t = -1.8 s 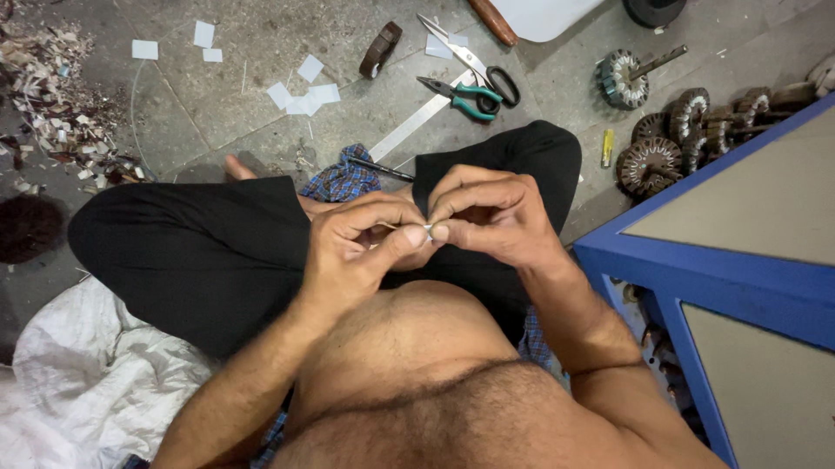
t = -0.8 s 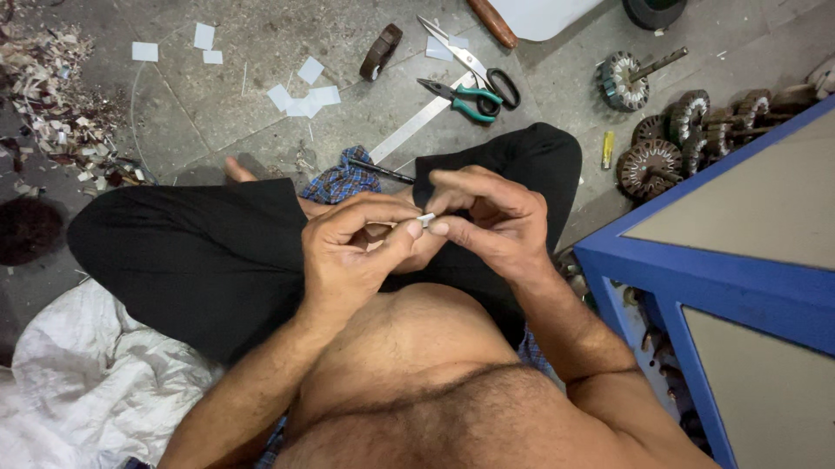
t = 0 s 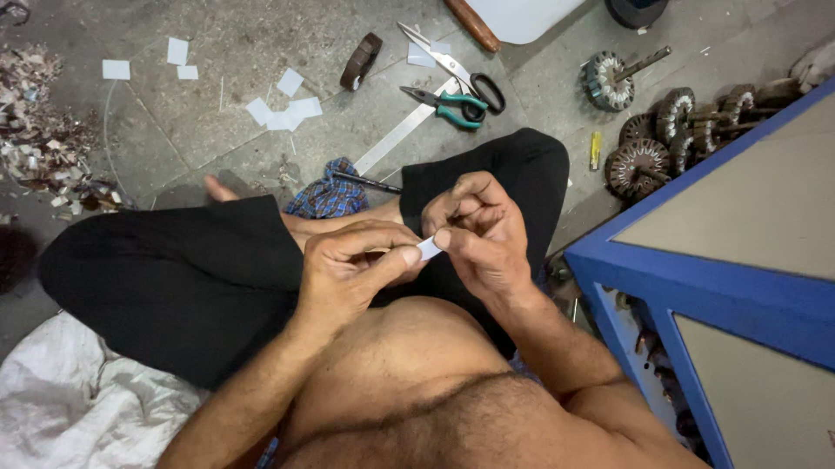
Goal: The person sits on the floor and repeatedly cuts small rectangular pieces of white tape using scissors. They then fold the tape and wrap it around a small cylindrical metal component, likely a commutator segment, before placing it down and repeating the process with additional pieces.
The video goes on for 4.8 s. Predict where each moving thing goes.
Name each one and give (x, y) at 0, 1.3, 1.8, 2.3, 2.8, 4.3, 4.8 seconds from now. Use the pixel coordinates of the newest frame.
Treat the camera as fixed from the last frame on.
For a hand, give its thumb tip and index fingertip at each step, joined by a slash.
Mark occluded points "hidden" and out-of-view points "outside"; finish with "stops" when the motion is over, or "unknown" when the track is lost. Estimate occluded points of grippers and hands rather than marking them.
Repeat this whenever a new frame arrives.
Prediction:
small folded white insulation piece: (428, 248) (385, 93) (385, 100) (387, 101) (389, 100) (379, 127) (403, 205)
teal-handled pliers: (442, 103) (412, 102) (411, 99) (410, 105) (406, 118) (448, 105) (448, 105)
left hand: (410, 255)/(417, 246) (383, 118)/(386, 111) (385, 123)/(384, 115) (383, 115)/(384, 111) (382, 115)/(386, 108) (375, 133)/(373, 123) (390, 206)/(393, 197)
right hand: (442, 237)/(455, 193) (416, 114)/(406, 100) (412, 110)/(411, 104) (409, 113)/(411, 104) (407, 128)/(406, 122) (392, 126)/(389, 126) (409, 205)/(405, 194)

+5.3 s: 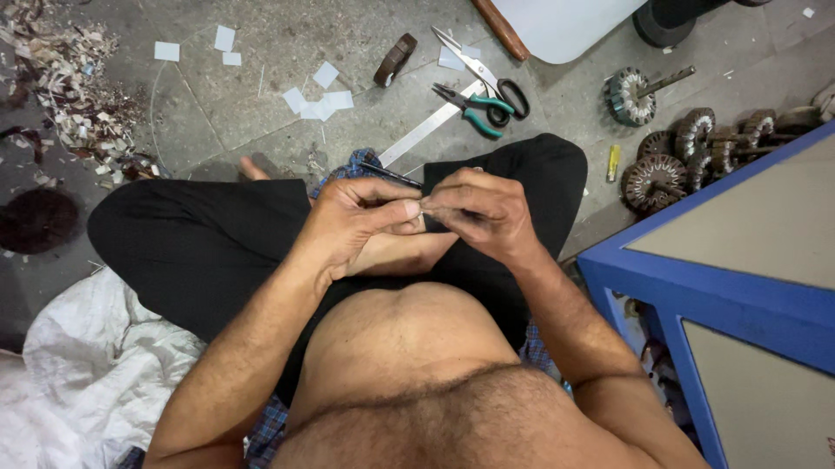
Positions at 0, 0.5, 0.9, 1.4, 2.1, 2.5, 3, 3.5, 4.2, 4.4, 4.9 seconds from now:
small folded white insulation piece: (421, 206) (426, 212) (428, 210) (430, 202) (439, 192) (437, 196) (437, 203) (439, 195) stops
left hand: (409, 206)/(414, 196) (418, 211)/(421, 197) (420, 207)/(420, 196) (423, 199)/(422, 190) (423, 203)/(427, 185) (427, 206)/(429, 187) stops
right hand: (433, 210)/(430, 198) (438, 212)/(435, 198) (438, 206)/(437, 198) (441, 197)/(442, 189) (450, 200)/(451, 181) (446, 201)/(446, 187) (442, 201)/(449, 195) (445, 202)/(446, 188) (447, 204)/(449, 191) (445, 205)/(449, 192) (451, 199)/(452, 191)

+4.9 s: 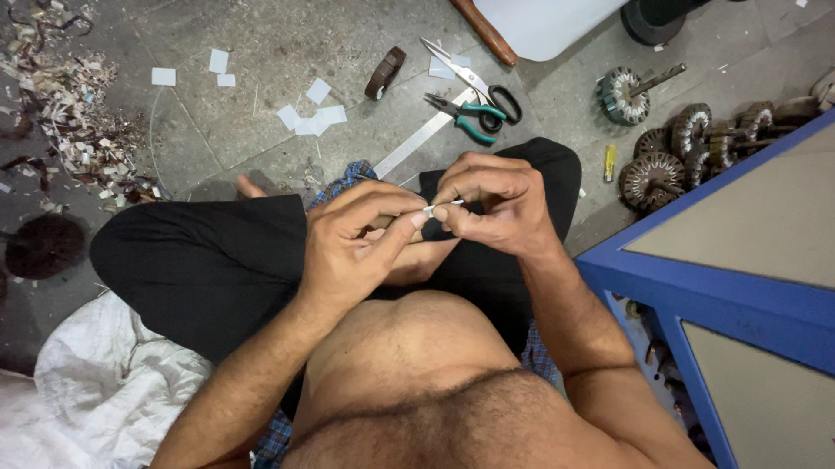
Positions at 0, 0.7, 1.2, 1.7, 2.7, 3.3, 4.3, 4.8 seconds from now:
small folded white insulation piece: (431, 210) (421, 209) (428, 219) (423, 208) (433, 171) (402, 107) stops
teal-handled pliers: (462, 113) (462, 113) (462, 113) (462, 113) (462, 113) (450, 110) (428, 118) (430, 117)
left hand: (418, 217)/(418, 206) (408, 209)/(405, 202) (422, 222)/(417, 210) (416, 214)/(415, 202) (415, 175)/(417, 170) (397, 132)/(401, 123) (399, 132)/(400, 126) (400, 132)/(401, 130)
right hand: (439, 210)/(440, 202) (433, 211)/(433, 201) (432, 220)/(435, 207) (435, 211)/(434, 200) (454, 168)/(454, 159) (456, 116)/(450, 102) (425, 126)/(419, 118) (429, 130)/(424, 120)

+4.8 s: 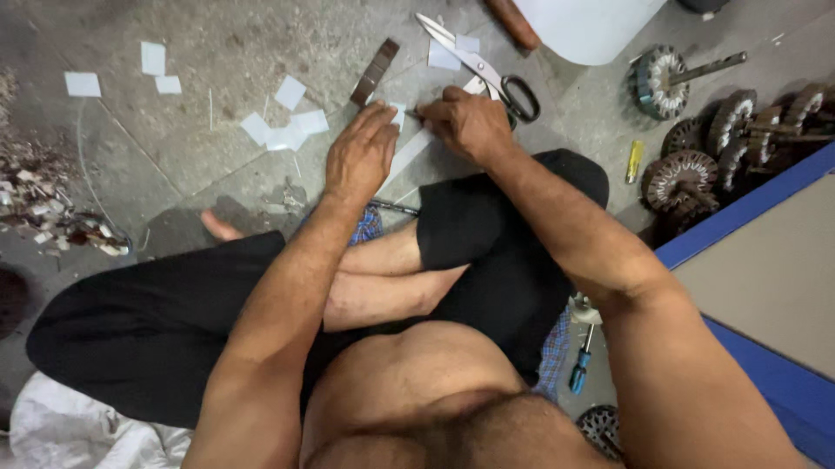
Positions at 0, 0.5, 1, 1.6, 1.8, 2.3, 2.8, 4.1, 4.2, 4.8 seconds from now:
small folded white insulation piece: (397, 113) (397, 119) (401, 122) (408, 131) (403, 147) (394, 143) (377, 98) (375, 104) stops
teal-handled pliers: (431, 119) (424, 143) (438, 113) (468, 112) stops
left hand: (395, 139)/(395, 135) (393, 137)/(394, 129) (396, 143)/(394, 137) (405, 136)/(390, 113) (395, 146)/(392, 137) (371, 140)/(354, 126) (372, 117)/(363, 94) (344, 123)/(358, 91) (356, 128)/(359, 92) (378, 129)/(363, 98)
right hand: (430, 131)/(422, 118) (428, 150)/(420, 139) (434, 119)/(432, 105) (418, 131)/(418, 126) (413, 149)/(412, 135) (399, 155)/(400, 136) (383, 98)/(387, 91) (384, 107)/(384, 95) stops

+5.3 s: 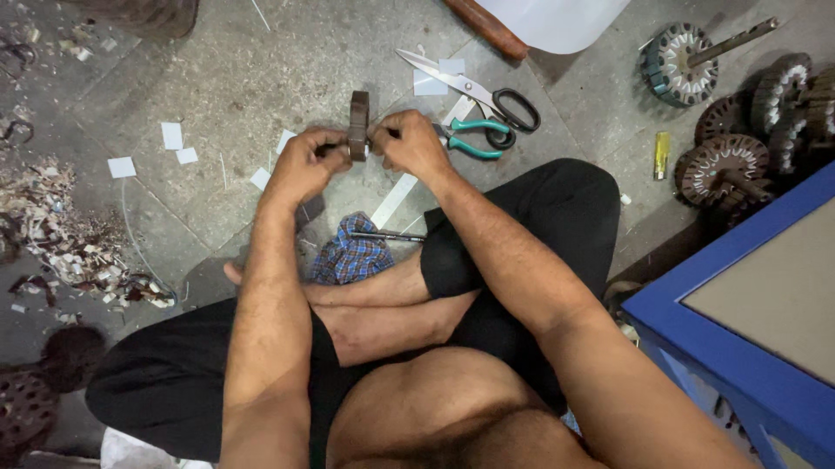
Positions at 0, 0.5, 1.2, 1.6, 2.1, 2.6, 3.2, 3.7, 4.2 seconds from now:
left hand: (348, 148)/(349, 141) (344, 132)/(346, 134) (347, 132)/(349, 129) (344, 131)/(347, 127) (345, 138)/(347, 129) (349, 139)/(349, 135) (375, 170)/(357, 144) (369, 166)/(351, 140) (334, 136)/(343, 120)
right hand: (374, 132)/(375, 141) (369, 135)/(372, 143) (375, 129)/(378, 142) (377, 124)/(377, 127) (374, 131)/(373, 131) (376, 131)/(374, 136) (380, 144)/(373, 138) (385, 142)/(377, 129) (389, 132)/(390, 81)

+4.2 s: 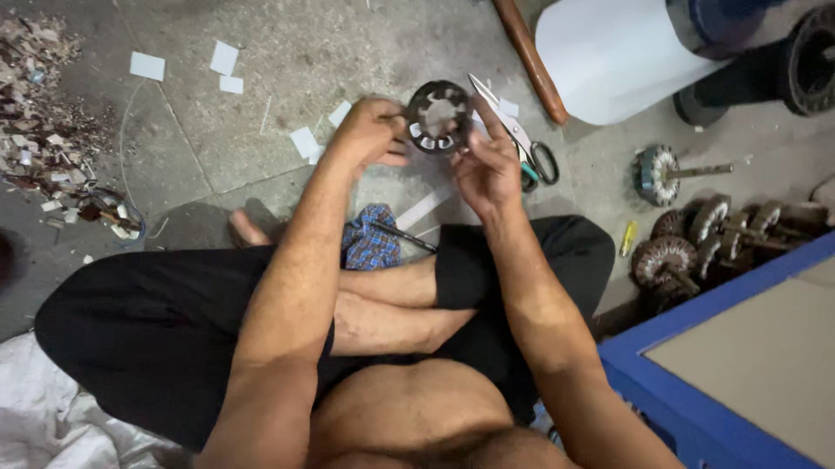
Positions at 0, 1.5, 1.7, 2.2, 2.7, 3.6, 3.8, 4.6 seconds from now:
brown metal stator ring: (438, 117) (421, 104) (420, 107) stops
bunch of flat white insulation pieces: (308, 145) (308, 145) (308, 145) (308, 145) (294, 153) (302, 157) (313, 164) (407, 216)
left hand: (400, 126)/(410, 115) (344, 69)/(345, 51) (337, 78)/(332, 55) (293, 206)/(288, 187) (288, 161)/(275, 126) (273, 135)/(247, 112) (293, 137)/(274, 121) (409, 217)/(418, 185)
right hand: (473, 141)/(477, 97) (424, 133)/(449, 80) (419, 137)/(441, 86) (426, 141)/(438, 120) (308, 174)/(313, 139) (306, 175)/(288, 124) (319, 168)/(295, 125) (538, 157)/(536, 146)

